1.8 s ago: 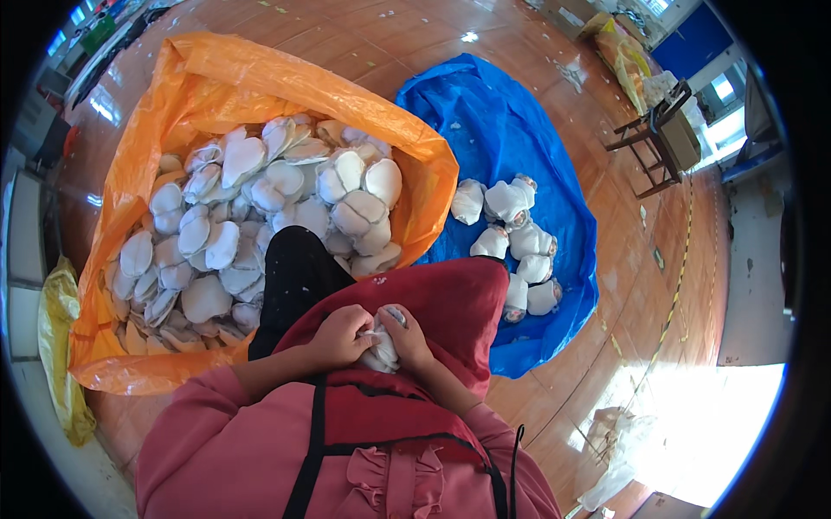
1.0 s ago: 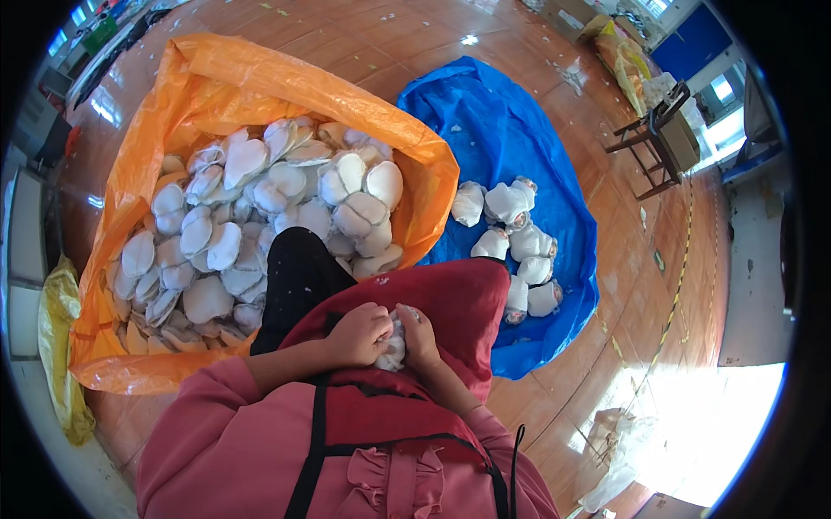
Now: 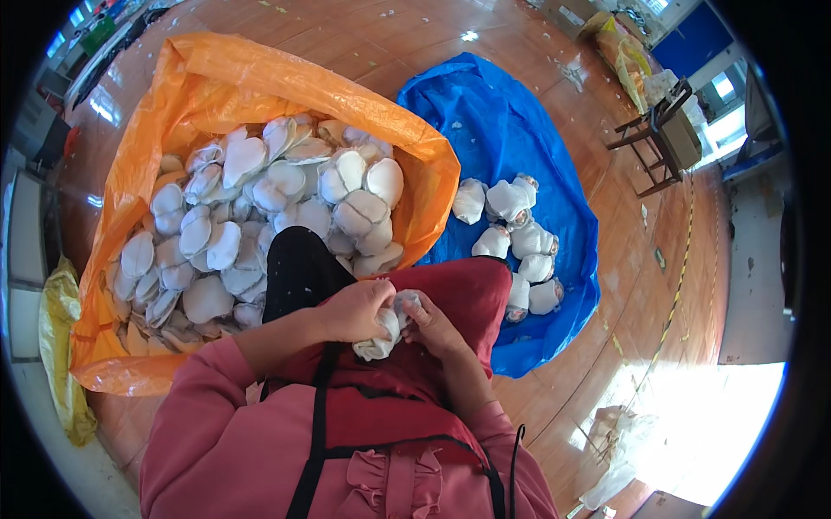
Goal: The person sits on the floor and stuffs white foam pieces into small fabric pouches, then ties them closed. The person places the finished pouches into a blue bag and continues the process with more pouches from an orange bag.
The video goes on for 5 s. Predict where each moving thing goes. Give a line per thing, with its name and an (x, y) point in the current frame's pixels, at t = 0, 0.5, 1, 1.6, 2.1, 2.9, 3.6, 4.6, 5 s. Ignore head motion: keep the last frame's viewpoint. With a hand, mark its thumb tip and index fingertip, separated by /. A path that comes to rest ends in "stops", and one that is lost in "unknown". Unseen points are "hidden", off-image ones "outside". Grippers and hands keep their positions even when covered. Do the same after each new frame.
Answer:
left hand: (385, 335)/(389, 301) (389, 342)/(380, 311) (392, 337)/(382, 320) (393, 339)/(385, 319) (395, 336)/(386, 312) (391, 348)/(382, 332) (387, 354)/(385, 346) (380, 347)/(374, 323) (381, 347)/(375, 324)
right hand: (402, 301)/(397, 297) (393, 304)/(398, 303) (391, 302)/(395, 304) (394, 302)/(399, 307) (399, 290)/(405, 294) (398, 296)/(401, 296) (400, 299)/(400, 300) (385, 330)/(400, 300) (383, 320)/(398, 305)

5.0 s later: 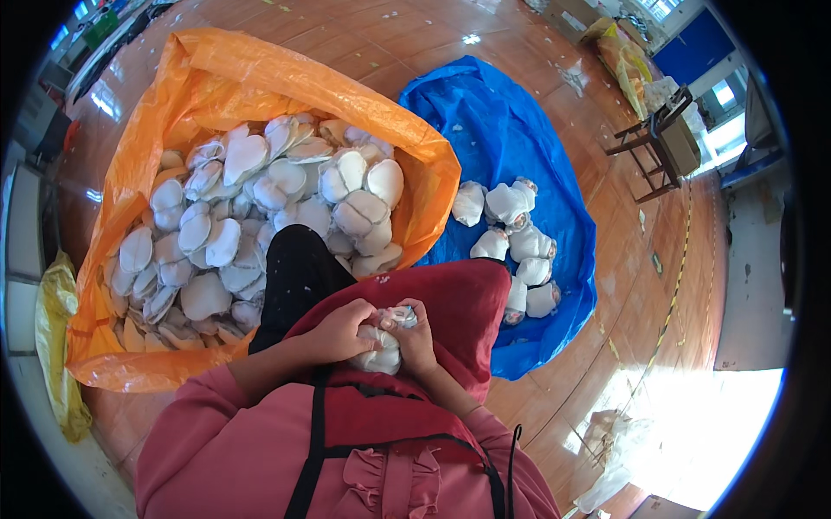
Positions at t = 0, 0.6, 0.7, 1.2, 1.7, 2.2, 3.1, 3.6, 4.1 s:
left hand: (380, 347)/(374, 323) (386, 343)/(378, 321) (385, 348)/(379, 318) (385, 357)/(376, 338) (389, 343)/(378, 320) (375, 338)/(376, 330) (364, 307)/(369, 301) (374, 330)/(371, 323) (362, 323)/(360, 313)
right hand: (382, 320)/(397, 305) (391, 310)/(401, 299) (387, 312)/(400, 299) (388, 311)/(397, 309) (383, 299)/(399, 299) (386, 299)/(380, 302) (393, 306)/(396, 284) (394, 312)/(399, 290) (386, 319)/(395, 283)

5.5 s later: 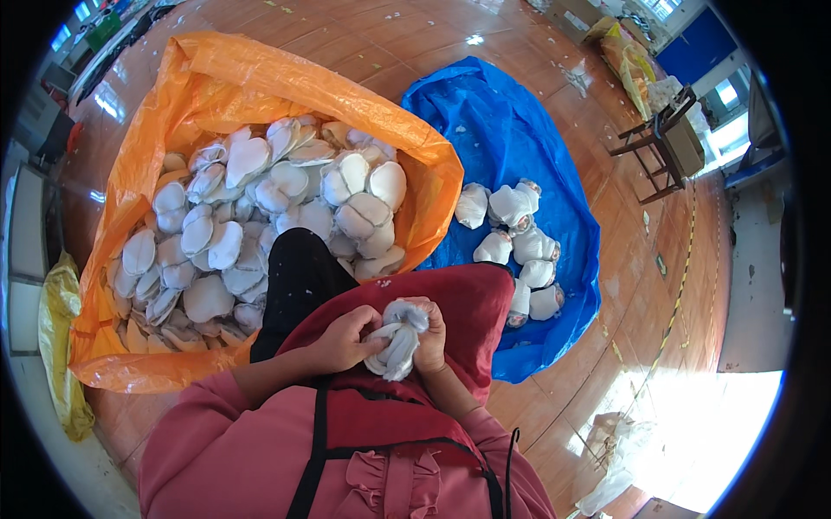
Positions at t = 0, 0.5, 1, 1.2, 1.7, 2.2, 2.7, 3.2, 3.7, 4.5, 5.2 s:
white fabric pouch (plush toy skin): (396, 339) (382, 330) (376, 341) (370, 340) (370, 346) (371, 351) stops
left hand: (383, 343)/(377, 331) (369, 326)/(370, 317) (372, 342)/(363, 327) (364, 345)/(351, 326) (357, 364)/(335, 356) (353, 375)/(334, 371) (362, 371)/(347, 369) (364, 370)/(348, 366) (363, 368)/(344, 359) (355, 366)/(348, 365) (370, 344)/(350, 342)
right hand: (399, 322)/(408, 309) (388, 331)/(395, 303) (387, 335)/(391, 326) (384, 338)/(388, 332) (383, 338)/(387, 336) (387, 341)/(389, 341) (385, 366)/(383, 343) (392, 362)/(381, 331) (393, 373)/(385, 345) (400, 368)/(397, 349) (385, 361)/(387, 334)

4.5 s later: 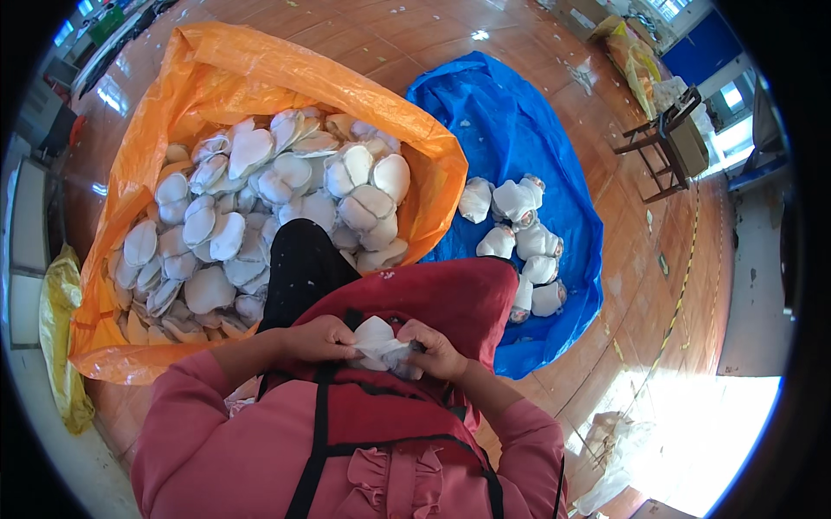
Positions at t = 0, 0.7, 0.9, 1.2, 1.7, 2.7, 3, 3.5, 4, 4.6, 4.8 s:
white fabric pouch (plush toy skin): (382, 348) (377, 343) (378, 346) (381, 350) (378, 355) (390, 346) (398, 318) (400, 323) (398, 326) (394, 312) (383, 315)
left hand: (356, 358)/(349, 358) (372, 336)/(352, 333) (370, 339)/(349, 337) (361, 350)/(344, 349) (394, 313)/(403, 304) (388, 314)/(396, 306) (382, 333)/(397, 313) (388, 331)/(400, 290) (380, 332)/(389, 298) (382, 317)/(379, 294) (378, 310)/(371, 294)
right hand: (402, 361)/(399, 342) (387, 353)/(389, 326) (390, 349)/(392, 332) (399, 351)/(403, 342) (399, 340)/(398, 331) (418, 329)/(414, 319) (423, 309)/(425, 298) (421, 308)/(417, 295) (409, 314)/(411, 304) (406, 308)/(414, 293) (385, 325)/(393, 303)

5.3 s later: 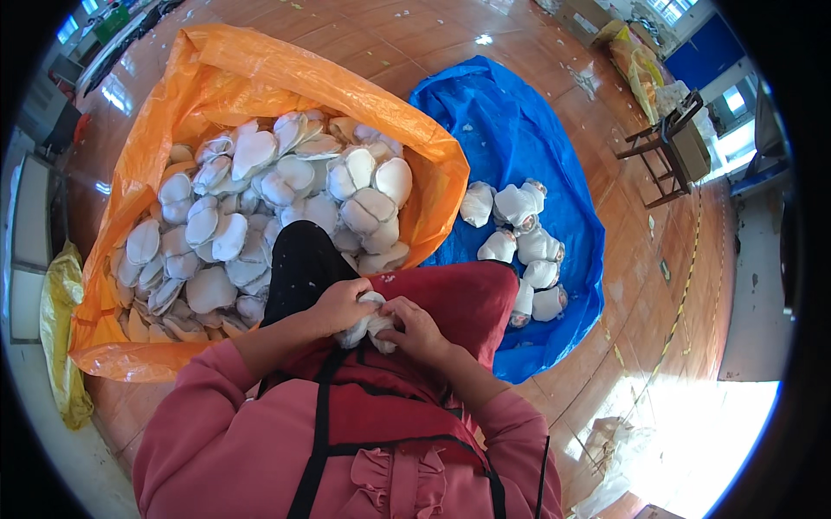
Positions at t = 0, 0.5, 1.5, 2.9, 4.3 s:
white fabric pouch (plush toy skin): (367, 323) (363, 323) (368, 332) (387, 297) (366, 320)
left hand: (376, 307)/(371, 300) (374, 304)/(371, 302) (373, 305)/(388, 315) (397, 288)/(374, 265) (387, 294)/(384, 286)
right hand: (380, 336)/(383, 313) (384, 340)/(384, 328) (392, 340)/(402, 330) (397, 308)/(399, 306) (379, 326)/(380, 317)

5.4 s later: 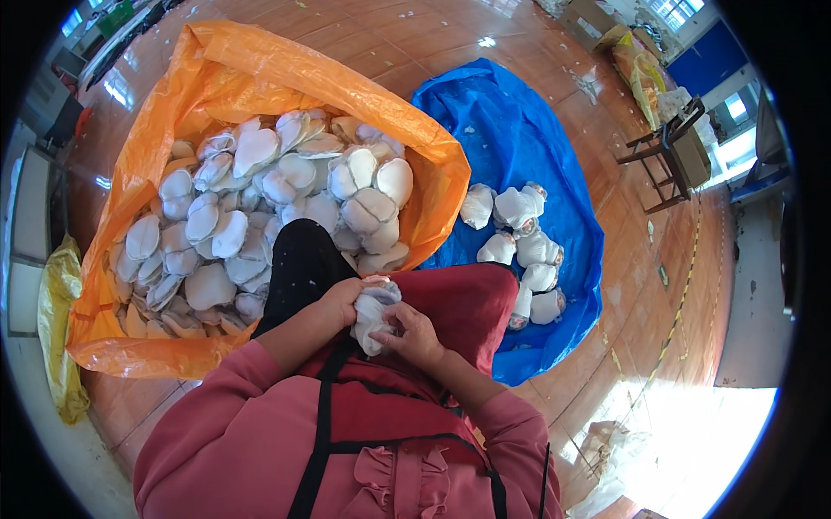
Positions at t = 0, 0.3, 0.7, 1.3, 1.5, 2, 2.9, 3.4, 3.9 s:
white fabric pouch (plush toy skin): (374, 315) (374, 307) (375, 299) (391, 322) (389, 324) (389, 339) (367, 316) (373, 316) (383, 330)
left hand: (382, 282)/(388, 279) (377, 274)/(383, 272) (368, 265)/(375, 262) (388, 325)/(400, 288) (386, 330)/(399, 301) (391, 328)/(396, 314) (380, 285)/(379, 282) (382, 280)/(383, 284) (401, 311)/(399, 311)
right hand: (373, 339)/(386, 321) (368, 338)/(385, 317) (378, 326)/(391, 306) (398, 339)/(405, 323) (399, 339)/(405, 323) (396, 343)/(401, 333) (387, 339)/(395, 328) (399, 322)/(411, 309) (413, 314)/(416, 309)

